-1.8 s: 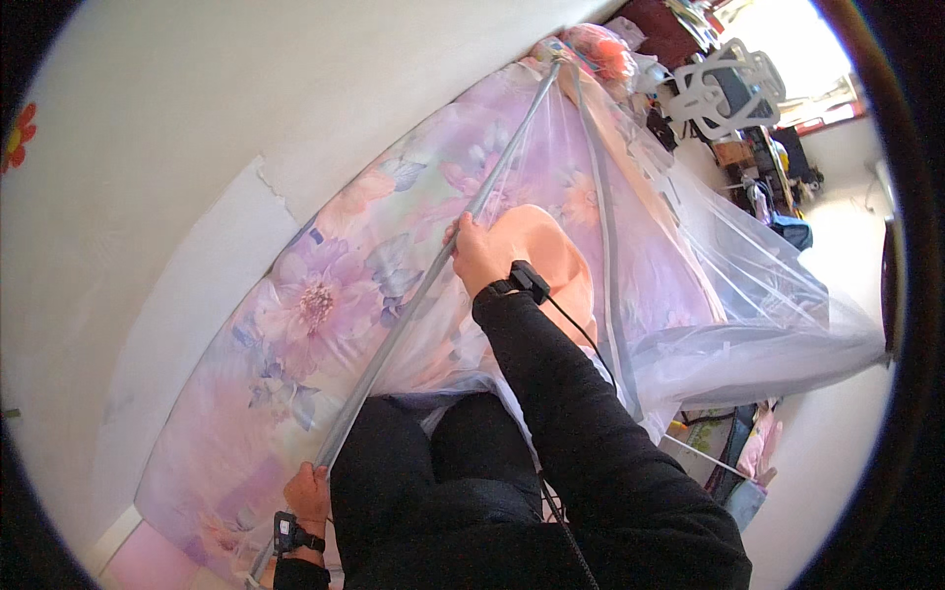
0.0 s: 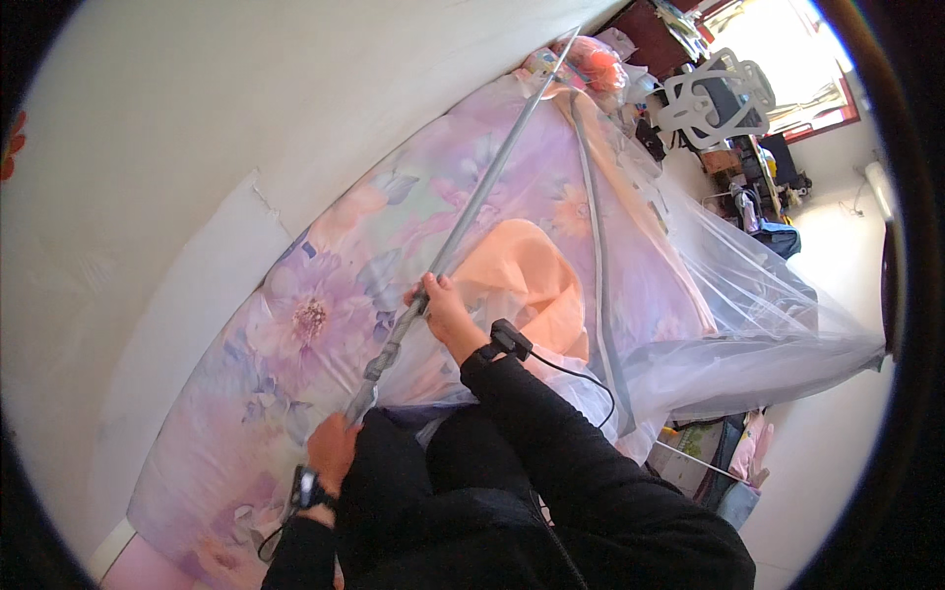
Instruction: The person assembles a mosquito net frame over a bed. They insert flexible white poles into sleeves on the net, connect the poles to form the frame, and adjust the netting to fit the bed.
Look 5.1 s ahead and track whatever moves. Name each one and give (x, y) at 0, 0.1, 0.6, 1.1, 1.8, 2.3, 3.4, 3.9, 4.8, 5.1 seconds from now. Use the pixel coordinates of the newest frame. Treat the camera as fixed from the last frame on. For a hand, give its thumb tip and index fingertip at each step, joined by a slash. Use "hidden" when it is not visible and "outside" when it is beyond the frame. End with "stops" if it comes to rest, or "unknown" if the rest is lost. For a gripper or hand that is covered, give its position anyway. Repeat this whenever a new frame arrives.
sheer mosquito net with gray and peach trim: (569, 302) (561, 299) (563, 304) (551, 310) (552, 319) (550, 320) (552, 296) (551, 308) stops
long white pole: (450, 246) (450, 247) (465, 237) (460, 243) (440, 254) (441, 228) (470, 194) (464, 194) (454, 188) (452, 191)
left hand: (357, 426)/(342, 425) (322, 473)/(307, 471) (372, 390)/(357, 391) (281, 487)/(279, 477) (270, 491)/(269, 485) (354, 378)/(346, 365) (374, 342)/(371, 338) (320, 422)/(313, 422) (382, 298)/(373, 291) (385, 299)/(372, 297)
right hand: (427, 272)/(424, 280) (428, 269)/(426, 277) (442, 255)/(435, 264) (437, 260)/(428, 265) (409, 274)/(406, 279) (411, 285)/(401, 290) (407, 266)/(402, 279) (369, 320)/(372, 332) (349, 356)/(345, 352) (358, 353)/(354, 347)

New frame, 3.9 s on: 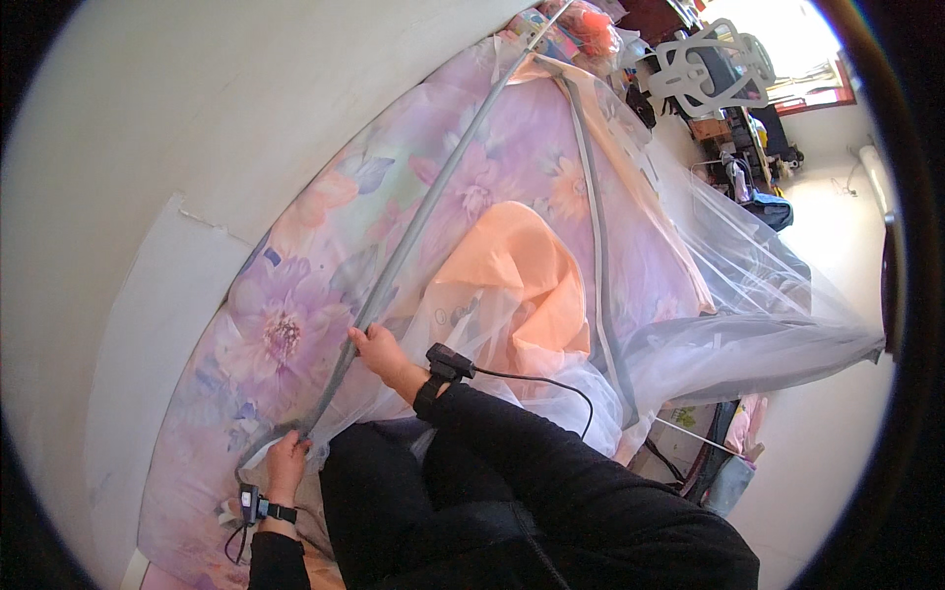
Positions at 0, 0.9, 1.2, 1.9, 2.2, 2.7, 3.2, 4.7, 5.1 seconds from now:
sheer mosquito net with gray and peach trim: (554, 302) (554, 297) (557, 298) (543, 324) (561, 324) (562, 274) (562, 274) (562, 274) (599, 156)
long white pole: (447, 171) (435, 163) (433, 167) (474, 58) (474, 58) (474, 58) (474, 58) (474, 58) (496, 58)
left hand: (311, 442)/(303, 442) (363, 302)/(352, 293) (366, 303)/(352, 300) (427, 272)/(421, 232) (448, 240)/(387, 201) (431, 264)/(363, 227) (489, 188)/(470, 136) (461, 129)/(428, 83) (455, 111)/(440, 93)
right hand: (351, 327)/(356, 339) (333, 363)/(328, 358) (343, 364)/(337, 357) (531, 268)/(536, 256) (560, 374)/(562, 378) (548, 177)/(595, 183) (540, 190)/(590, 197) (547, 203)/(590, 208) (532, 48)/(534, 48)

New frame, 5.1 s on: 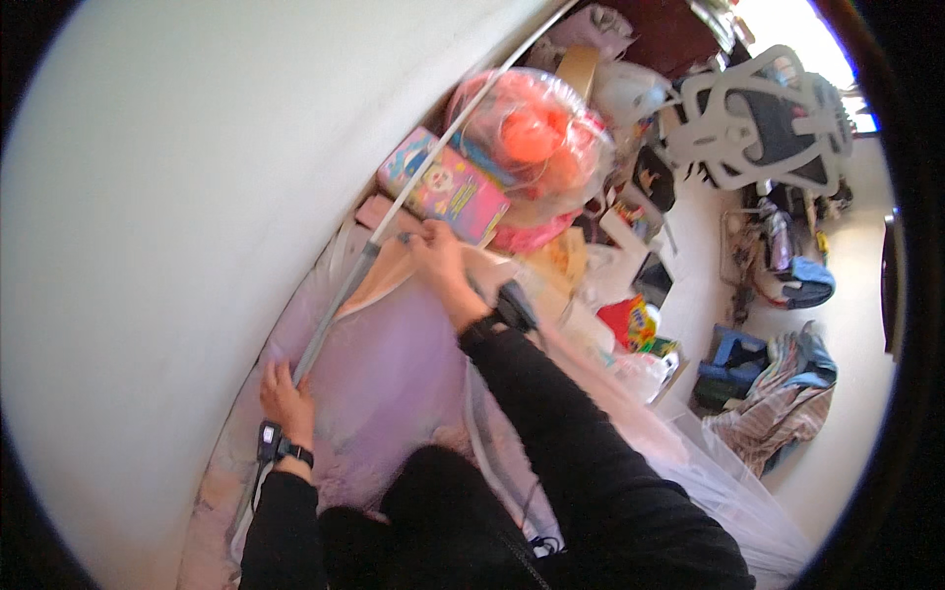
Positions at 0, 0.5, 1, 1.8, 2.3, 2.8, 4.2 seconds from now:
sheer mosquito net with gray and peach trim: (502, 406) (486, 393) (508, 385) (476, 427) (499, 413) (503, 427) (532, 481)
long white pole: (384, 224) (423, 193) (482, 195) (540, 199) (603, 150) (753, 234) hidden
left hand: (306, 379)/(286, 360) (313, 390)/(304, 387) (316, 403)/(307, 402) (318, 390)/(311, 395) (305, 402)/(303, 396) (329, 438)/(318, 422) (322, 404)/(326, 383)
right hand: (411, 234)/(422, 222) (406, 191)/(404, 198) (547, 118)/(540, 124) (649, 91)/(641, 88) (651, 105)/(649, 114) (820, 224)/(819, 197) outside

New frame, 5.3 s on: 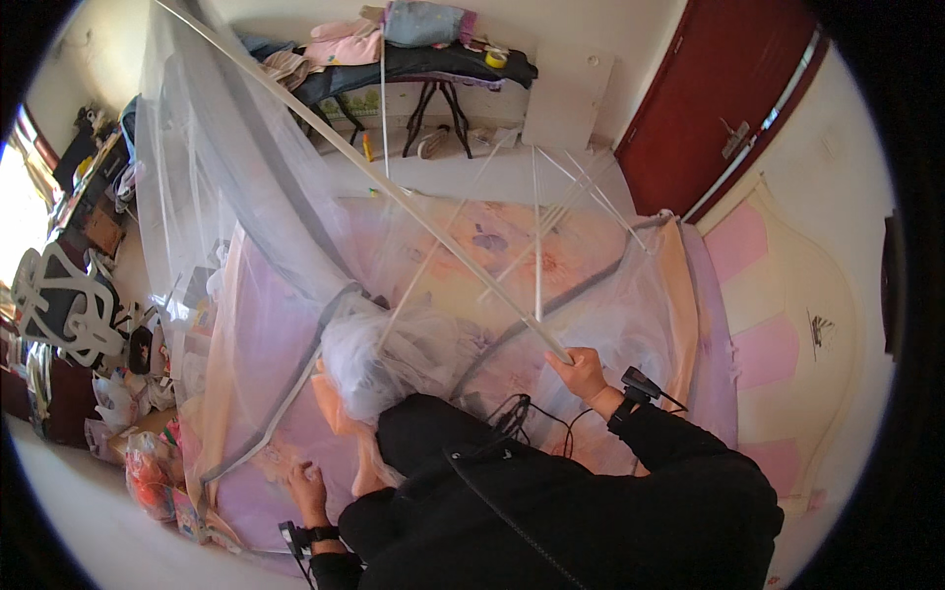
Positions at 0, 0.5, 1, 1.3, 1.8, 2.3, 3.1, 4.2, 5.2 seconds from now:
long white pole: (376, 177) (445, 248) (390, 295) (443, 296) (504, 284) (590, 260) (601, 264) (568, 245) (568, 245)
long white pole: (433, 248) (433, 248) (433, 248) (433, 248) (433, 248) (433, 248) (451, 231) (450, 240) (414, 272)
left hand: (317, 471)/(310, 465) (344, 450)/(341, 448) (429, 305)/(451, 290) (558, 365)/(569, 372) (532, 386)/(526, 382) (415, 381)/(408, 371) (383, 383)/(382, 361) (387, 401)/(378, 401) (396, 447)/(393, 429)
right hand: (550, 356)/(567, 369) (623, 425)/(633, 430) (629, 433)/(638, 435) (644, 478)/(654, 481) (642, 483)/(638, 487) (660, 419)/(658, 419) (604, 337)/(613, 322) (542, 289)/(542, 272) (405, 256)/(405, 258)

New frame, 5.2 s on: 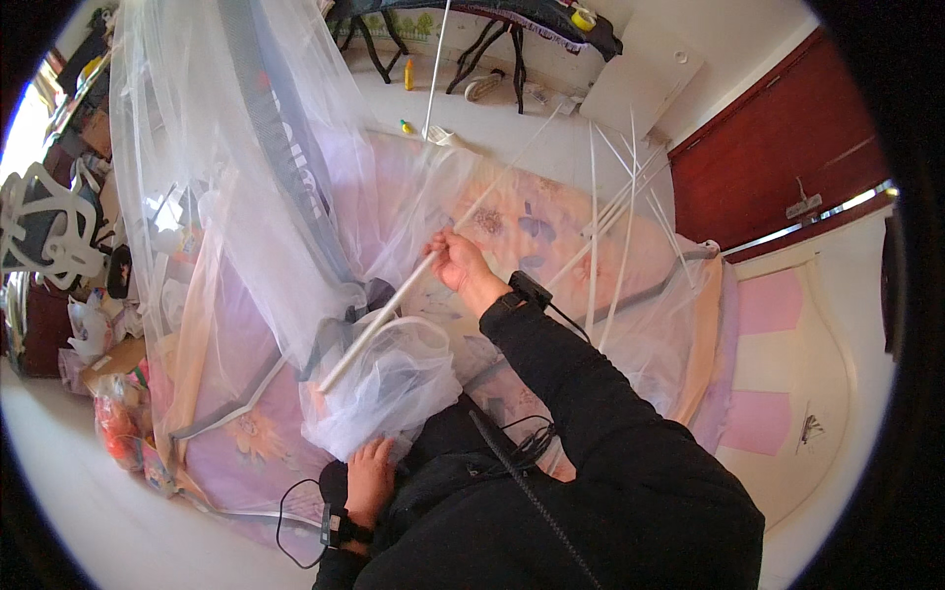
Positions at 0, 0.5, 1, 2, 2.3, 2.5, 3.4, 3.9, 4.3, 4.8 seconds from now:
long white pole: (443, 245) (398, 357) (491, 319) (628, 308) (527, 310) (470, 326) (490, 351) (444, 366) (591, 374) (643, 397)
left hand: (391, 460)/(392, 441) (329, 441)/(311, 456) (209, 494)/(221, 509) (357, 450)/(314, 464) (493, 428)/(461, 431) (340, 463)/(307, 472) (418, 479)/(378, 492) (261, 522)/(241, 532) (304, 559)/(293, 566) outside
right hand: (441, 231)/(442, 236) (333, 410)/(328, 414) (586, 206)/(577, 202) (801, 248)/(788, 263) (706, 224)/(686, 266) (733, 226)/(722, 260) (720, 235)/(702, 288) (696, 228)/(696, 222) (755, 182)/(746, 194) (776, 167)/(771, 184)

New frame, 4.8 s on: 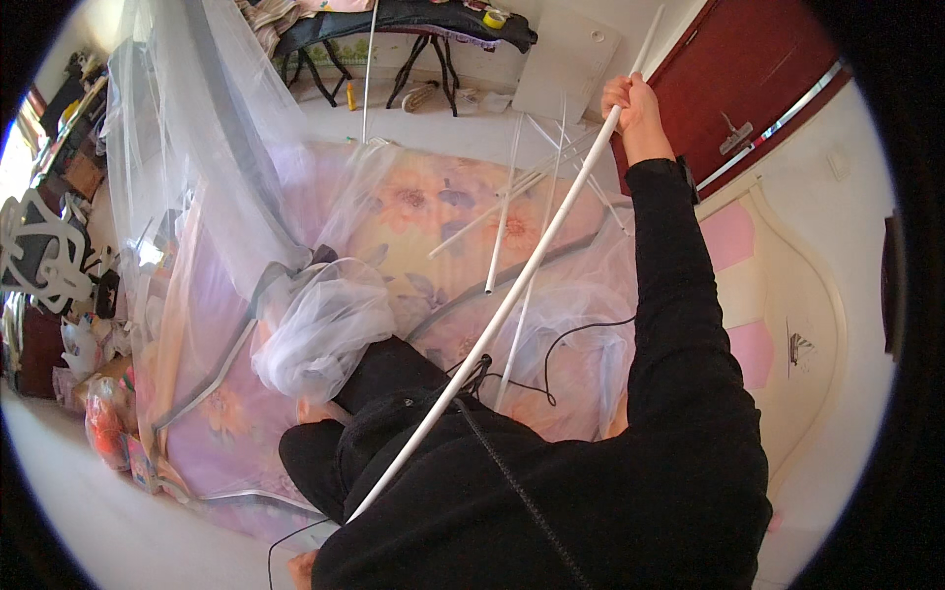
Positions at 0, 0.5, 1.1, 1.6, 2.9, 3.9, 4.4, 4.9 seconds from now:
long white pole: (524, 277) (491, 260) (458, 224) (469, 206) (477, 217) (377, 275) (417, 246) (420, 217)
left hand: (327, 554)/(320, 560) (266, 504)/(256, 515) (318, 418)/(303, 432) (264, 431)/(252, 443) (190, 409)/(182, 420) (349, 330)/(328, 336) (337, 399)/(335, 427) (313, 398)/(315, 419)
right hand: (637, 73)/(628, 84) (654, 63)/(646, 73) (582, 80)/(560, 92) (595, 97)/(569, 107) (691, 116)/(675, 116) (389, 189)/(385, 247) (428, 145)/(426, 222) (444, 120)/(439, 192)

